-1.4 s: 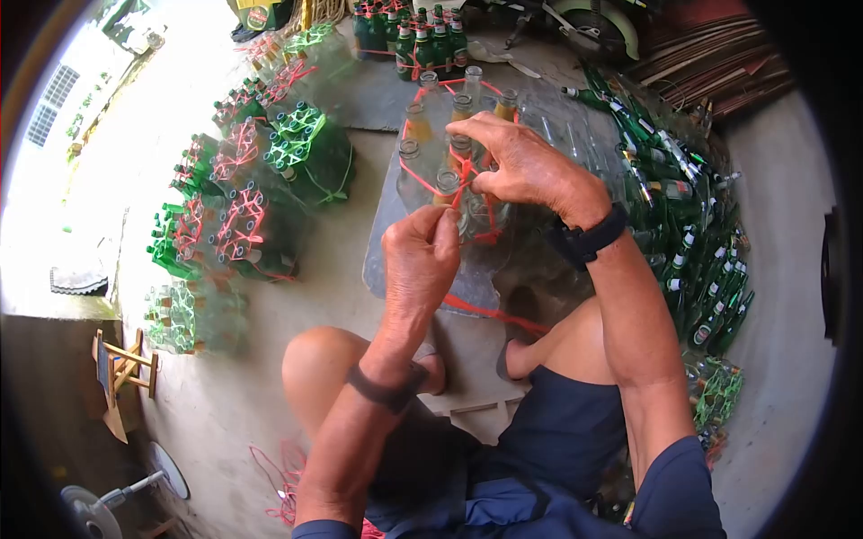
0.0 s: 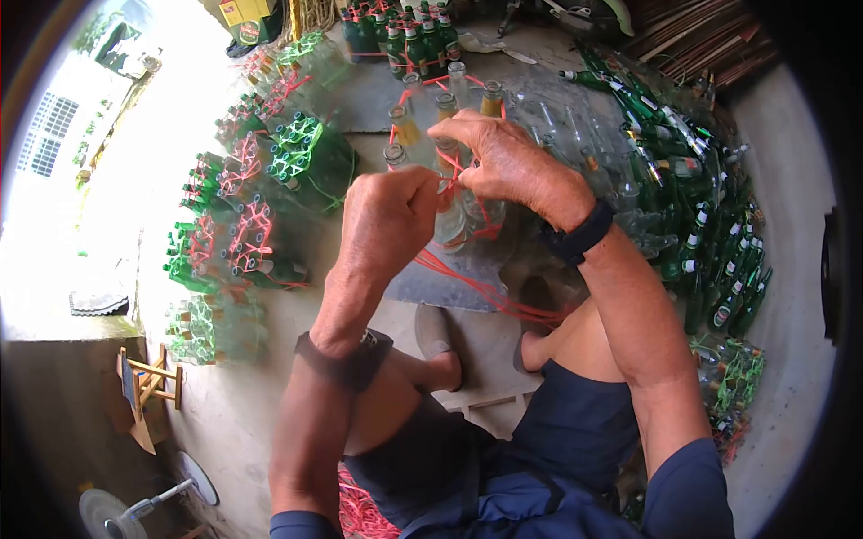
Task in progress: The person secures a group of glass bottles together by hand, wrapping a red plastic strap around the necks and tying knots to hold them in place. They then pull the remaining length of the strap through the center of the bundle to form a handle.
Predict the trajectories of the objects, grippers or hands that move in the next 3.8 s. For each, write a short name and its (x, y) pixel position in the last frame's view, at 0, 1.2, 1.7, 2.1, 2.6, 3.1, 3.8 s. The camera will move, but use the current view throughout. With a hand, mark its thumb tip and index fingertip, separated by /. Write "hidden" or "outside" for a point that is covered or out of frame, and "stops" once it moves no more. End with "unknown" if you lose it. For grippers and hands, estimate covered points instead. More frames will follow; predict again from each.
red plastic strap: (444, 186) (417, 190) (420, 194) (425, 192) (422, 188) (423, 181) (422, 179)
left hand: (426, 181)/(430, 181) (405, 189)/(402, 187) (415, 198)/(414, 196) (416, 195)/(417, 196) (419, 190)/(422, 191) (423, 182)/(426, 190) (422, 173)/(430, 189)
right hand: (465, 169)/(437, 128) (459, 174)/(437, 129) (463, 171)/(435, 129) (466, 173)/(433, 126) (441, 155)/(425, 136) (439, 170)/(420, 172) (448, 169)/(437, 171)

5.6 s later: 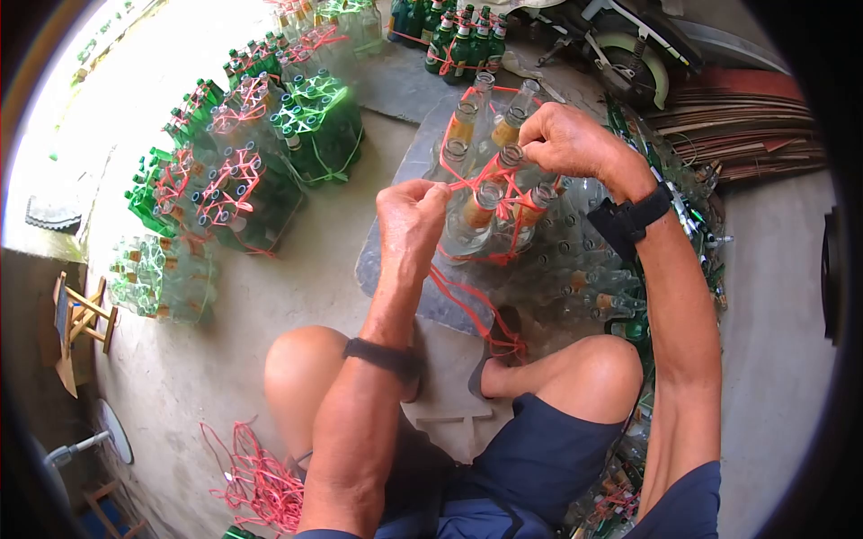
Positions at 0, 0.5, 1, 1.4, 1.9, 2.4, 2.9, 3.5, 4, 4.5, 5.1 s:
red plastic strap: (465, 183) (458, 175) (450, 170) (439, 168) (442, 161) (458, 148) (454, 148) (437, 155) (434, 161) (452, 179) (470, 189)
left hand: (445, 185)/(447, 194) (442, 172)/(431, 175) (432, 168)/(420, 167) (418, 169)/(412, 169) (416, 159)/(409, 159) (452, 121)/(441, 120) (443, 125)/(432, 126) (436, 146)/(429, 149) (433, 152)/(426, 155) (448, 176)/(445, 173) (465, 189)/(459, 188)
right hand: (532, 154)/(536, 155) (476, 206)/(508, 156) (462, 178)/(487, 156) (472, 172)/(485, 153) (479, 169)/(487, 156) (477, 168)/(492, 142) (484, 171)/(501, 146) (530, 211)/(553, 173) (520, 209)/(537, 203) (540, 194)/(547, 182) (551, 174)/(556, 164)

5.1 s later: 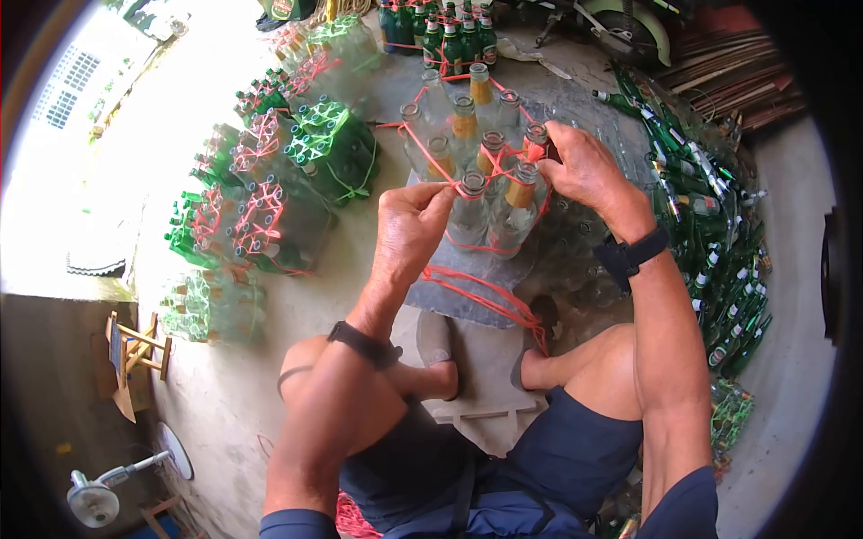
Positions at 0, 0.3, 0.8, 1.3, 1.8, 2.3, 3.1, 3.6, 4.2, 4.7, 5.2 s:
red plastic strap: (458, 189) (458, 186) (460, 188) (492, 190) (492, 191) (483, 190) (469, 183) (478, 181) (489, 174) stops
left hand: (451, 190)/(450, 189) (453, 189)/(453, 185) (458, 192)/(457, 190) (491, 198)/(491, 192) (485, 195)/(487, 194) (477, 196)/(479, 195) (477, 187)/(474, 206) (485, 188)/(481, 213) (481, 179)/(483, 209) (482, 182)/(486, 209) (486, 183)/(492, 200)
right hand: (542, 157)/(546, 145) (531, 202)/(546, 190) (519, 188)/(536, 169) (538, 167)/(542, 147) (546, 167)/(562, 158) (501, 176)/(499, 172) (491, 177)/(481, 184) (492, 170)/(494, 172) (518, 160)/(516, 150) (498, 156)/(511, 152) (516, 143)/(525, 132)

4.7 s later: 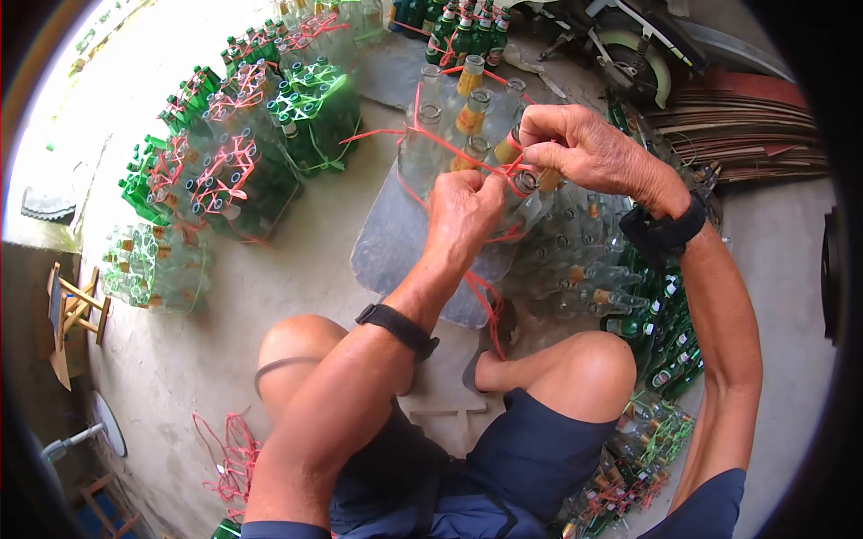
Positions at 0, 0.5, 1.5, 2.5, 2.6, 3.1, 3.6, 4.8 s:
red plastic strap: (510, 170) (513, 168) (511, 170) (482, 181) (479, 181) (471, 173) (498, 161) (458, 156)
left hand: (495, 178)/(491, 206) (502, 179)/(499, 198) (499, 183)/(493, 201) (464, 196)/(464, 208) (461, 197)/(460, 209) (449, 181)/(441, 195) (480, 139)/(463, 146) (443, 132)/(431, 129)
right hand: (530, 156)/(541, 155) (544, 148)/(553, 139) (526, 117)/(526, 114) (513, 186)/(523, 173) (512, 185)/(520, 171) (516, 184)/(527, 173) (512, 186)/(521, 172) (511, 189)/(519, 172)

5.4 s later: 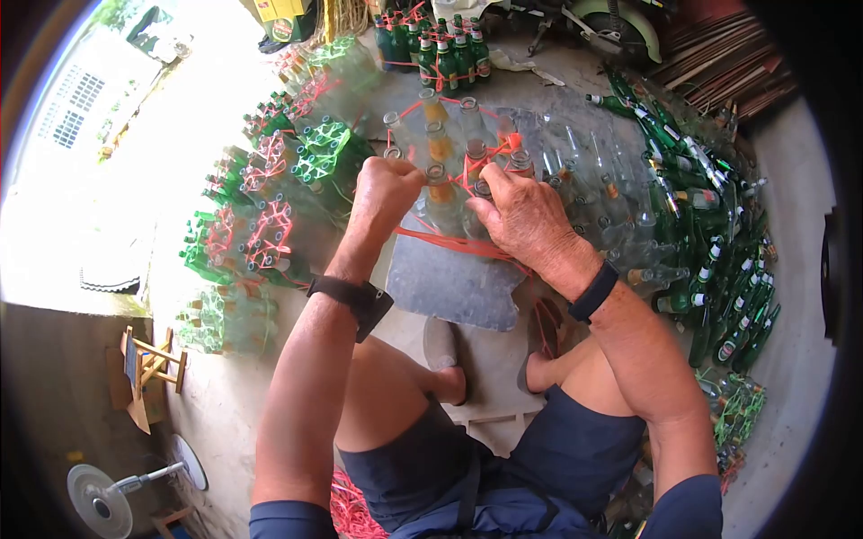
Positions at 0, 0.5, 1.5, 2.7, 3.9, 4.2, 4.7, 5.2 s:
bundle of clear glass bottles: (453, 167) (450, 171) (460, 175) (449, 192) (449, 184) stops
red plastic strap: (434, 182) (450, 192) (473, 203) (463, 210) (456, 206) (458, 201) (468, 196) (462, 193)
left hand: (425, 174)/(419, 180) (438, 190)/(434, 198) (467, 210)/(474, 206) (464, 216)/(467, 220) (457, 210)/(475, 238) (456, 210)/(476, 237) (463, 207)/(484, 225) (460, 210)/(480, 221)
right hand: (476, 203)/(489, 182) (499, 191)/(510, 174) (525, 179)/(535, 158) (491, 180)/(467, 172) (479, 201)/(472, 193) (480, 189)/(469, 174) (478, 146)/(487, 134) (456, 134)/(456, 122)

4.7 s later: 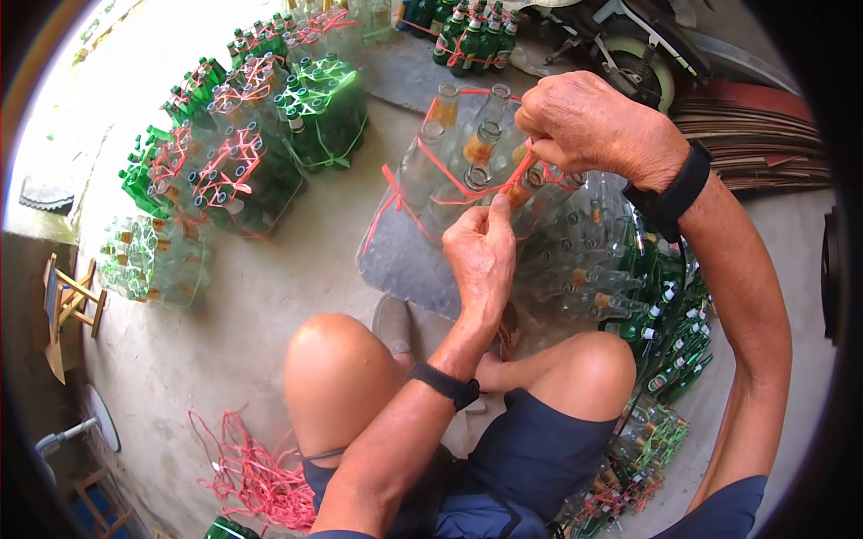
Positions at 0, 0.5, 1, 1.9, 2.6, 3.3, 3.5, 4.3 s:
red plastic strap: (510, 186) (503, 180) (496, 182) (499, 185) (496, 185) (493, 189) stops
left hand: (498, 195)/(508, 220) (495, 197)/(509, 214) (494, 198)/(510, 208) (496, 198)/(515, 214) (496, 195)/(513, 211) (495, 202)/(513, 212) (493, 203)/(510, 210) (481, 210)/(493, 221)
right hand: (545, 140)/(558, 133) (519, 118)/(524, 106) (495, 111)/(498, 100) (485, 113)/(488, 107) (486, 116)/(492, 113) (485, 118)/(484, 116) (494, 120)/(490, 123) (510, 187)/(496, 130)

